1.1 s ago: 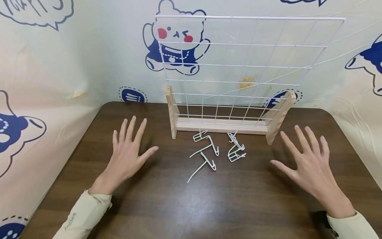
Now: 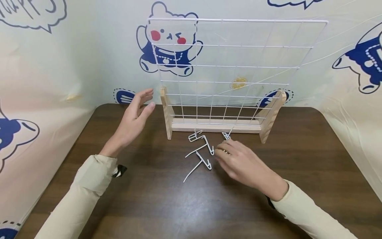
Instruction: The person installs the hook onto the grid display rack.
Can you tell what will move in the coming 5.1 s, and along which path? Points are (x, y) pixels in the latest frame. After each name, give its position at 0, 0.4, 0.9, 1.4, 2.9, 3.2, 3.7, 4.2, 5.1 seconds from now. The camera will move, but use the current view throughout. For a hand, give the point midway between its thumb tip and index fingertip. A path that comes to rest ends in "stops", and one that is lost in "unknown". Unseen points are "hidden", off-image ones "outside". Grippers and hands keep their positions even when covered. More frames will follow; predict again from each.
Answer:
white metal hook: (200, 163) (189, 175) (188, 169) (199, 157) (257, 116) (271, 106) (285, 95) (295, 87) (301, 63)
left hand: (148, 97) (155, 81) (163, 82) (163, 88) stops
right hand: (212, 156) (190, 167) (192, 166) (195, 153) (260, 119) (278, 108) (293, 98) (306, 89) (310, 64)

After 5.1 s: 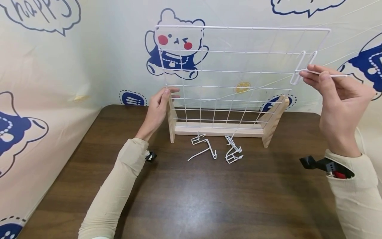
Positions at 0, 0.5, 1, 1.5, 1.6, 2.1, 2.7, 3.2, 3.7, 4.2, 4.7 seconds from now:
white metal hook: (304, 69) (307, 61) (301, 68) stops
right hand: (313, 70) (314, 60) (303, 73) (292, 93) (286, 101) (264, 116) (251, 126) (243, 130) (235, 139) (230, 153) (233, 154)

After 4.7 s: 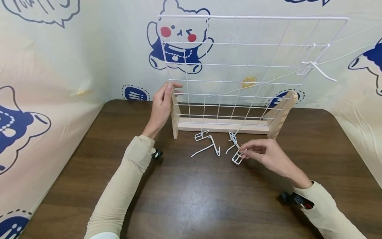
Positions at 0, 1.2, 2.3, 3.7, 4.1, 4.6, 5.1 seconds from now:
white metal hook: (239, 156) (247, 147) (244, 136) (241, 115) (242, 106) (242, 89) (245, 75)
right hand: (238, 152) (247, 143) (249, 134) (246, 118) (246, 110) (246, 94) (251, 79)

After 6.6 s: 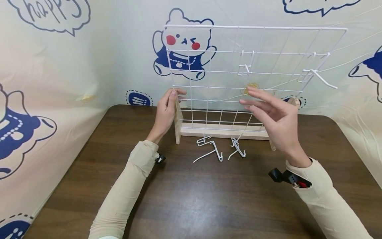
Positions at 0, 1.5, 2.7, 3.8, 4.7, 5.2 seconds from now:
white metal hook: (238, 149) (238, 149) (240, 155) (243, 168) (237, 162) (238, 162)
right hand: (247, 100) (235, 139) (238, 152) (246, 164) (242, 167) (241, 165)

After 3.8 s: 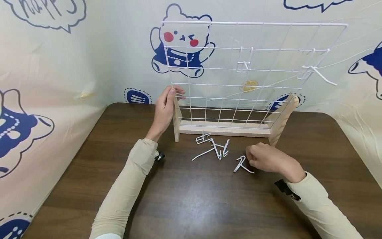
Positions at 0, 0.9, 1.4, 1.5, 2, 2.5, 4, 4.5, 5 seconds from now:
white metal hook: (242, 165) (236, 160) (237, 160) (236, 159) (236, 160) (237, 160) (242, 151) (237, 144) (231, 137)
right hand: (245, 162) (241, 165) (240, 163) (238, 165) (239, 159) (235, 159) (234, 146) (231, 144) (226, 139)

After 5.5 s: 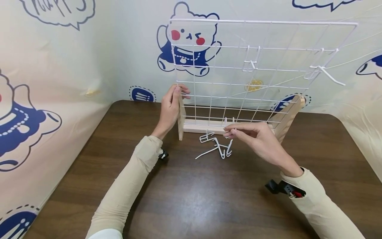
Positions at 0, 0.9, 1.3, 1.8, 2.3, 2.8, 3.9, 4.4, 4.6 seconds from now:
white metal hook: (230, 129) (217, 115) (214, 112) (208, 106) (202, 99) (198, 92) (186, 72) (178, 60) (178, 52)
right hand: (224, 131) (212, 118) (209, 113) (203, 106) (199, 100) (194, 92) (180, 75) (172, 66) (171, 61)

